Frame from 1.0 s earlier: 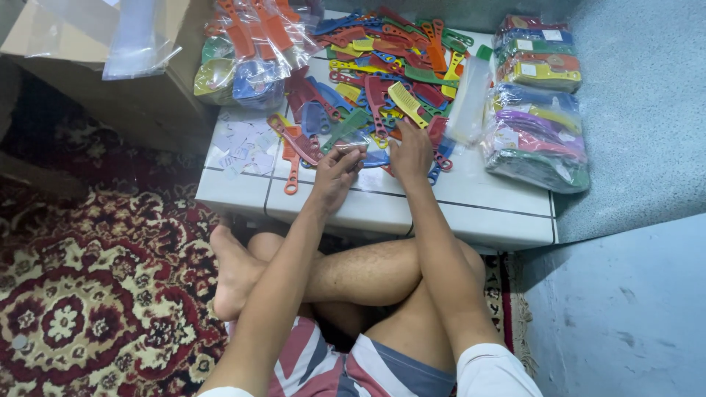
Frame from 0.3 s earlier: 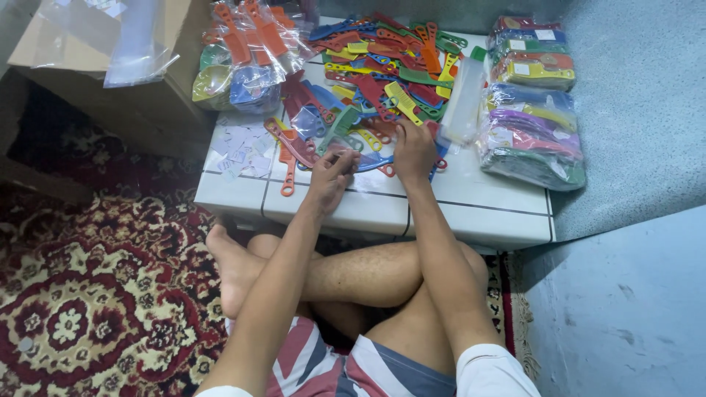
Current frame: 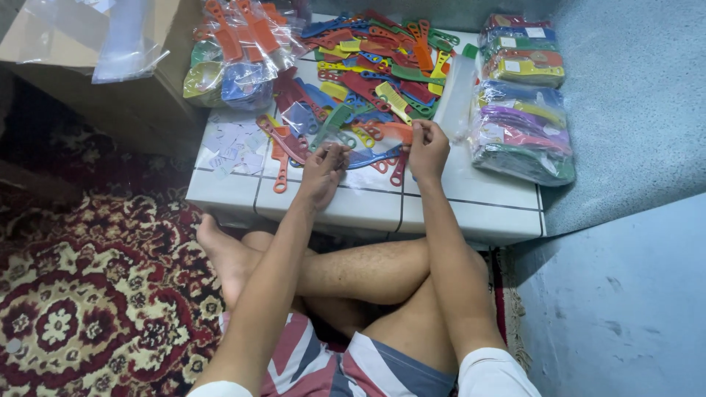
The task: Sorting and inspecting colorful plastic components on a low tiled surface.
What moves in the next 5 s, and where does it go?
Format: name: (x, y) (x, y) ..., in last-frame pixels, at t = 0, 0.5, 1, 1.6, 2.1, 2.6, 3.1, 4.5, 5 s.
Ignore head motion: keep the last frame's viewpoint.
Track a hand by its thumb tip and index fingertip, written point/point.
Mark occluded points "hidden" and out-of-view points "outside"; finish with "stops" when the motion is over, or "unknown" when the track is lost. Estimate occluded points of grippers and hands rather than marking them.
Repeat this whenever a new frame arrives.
orange plastic comb: (392, 131) (383, 143) (380, 143) (375, 140) (335, 137) (330, 133) (342, 132) (364, 118) (362, 120)
clear plastic sleeve: (311, 129) (310, 131) (312, 132) (310, 131) (311, 127) (316, 124) (326, 112) (369, 102) (369, 105)
left hand: (337, 144)/(336, 147) (330, 143)/(334, 148) (334, 146)/(334, 149) (338, 144)/(337, 147) (331, 139)/(336, 147) (345, 145)/(349, 150) (358, 155)/(354, 155) (361, 154)/(355, 145) (353, 150)/(347, 137)
right hand: (417, 125)/(411, 122) (420, 126)/(415, 126) (418, 127)/(412, 128) (413, 128)/(408, 128) (365, 142)/(364, 135) (357, 140)/(356, 134) (357, 140)/(356, 137) (359, 146)/(360, 144) (353, 145)/(356, 145)

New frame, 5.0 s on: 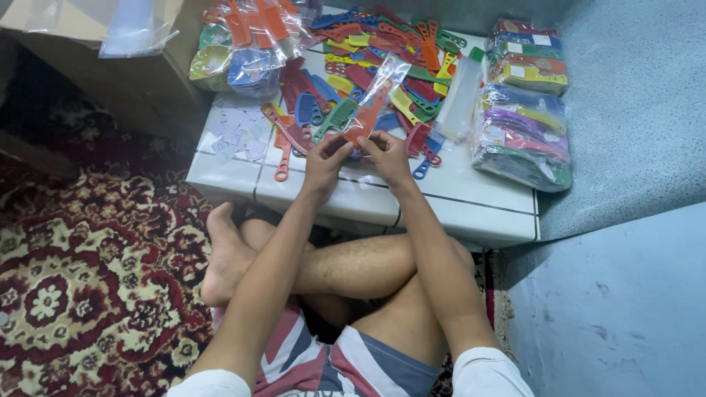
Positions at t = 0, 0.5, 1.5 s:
orange plastic comb: (367, 114) (382, 126) (385, 129)
clear plastic sleeve: (375, 99) (389, 121) (397, 119)
right hand: (357, 138)/(360, 139) (370, 126)/(377, 127) (371, 129)/(379, 131)

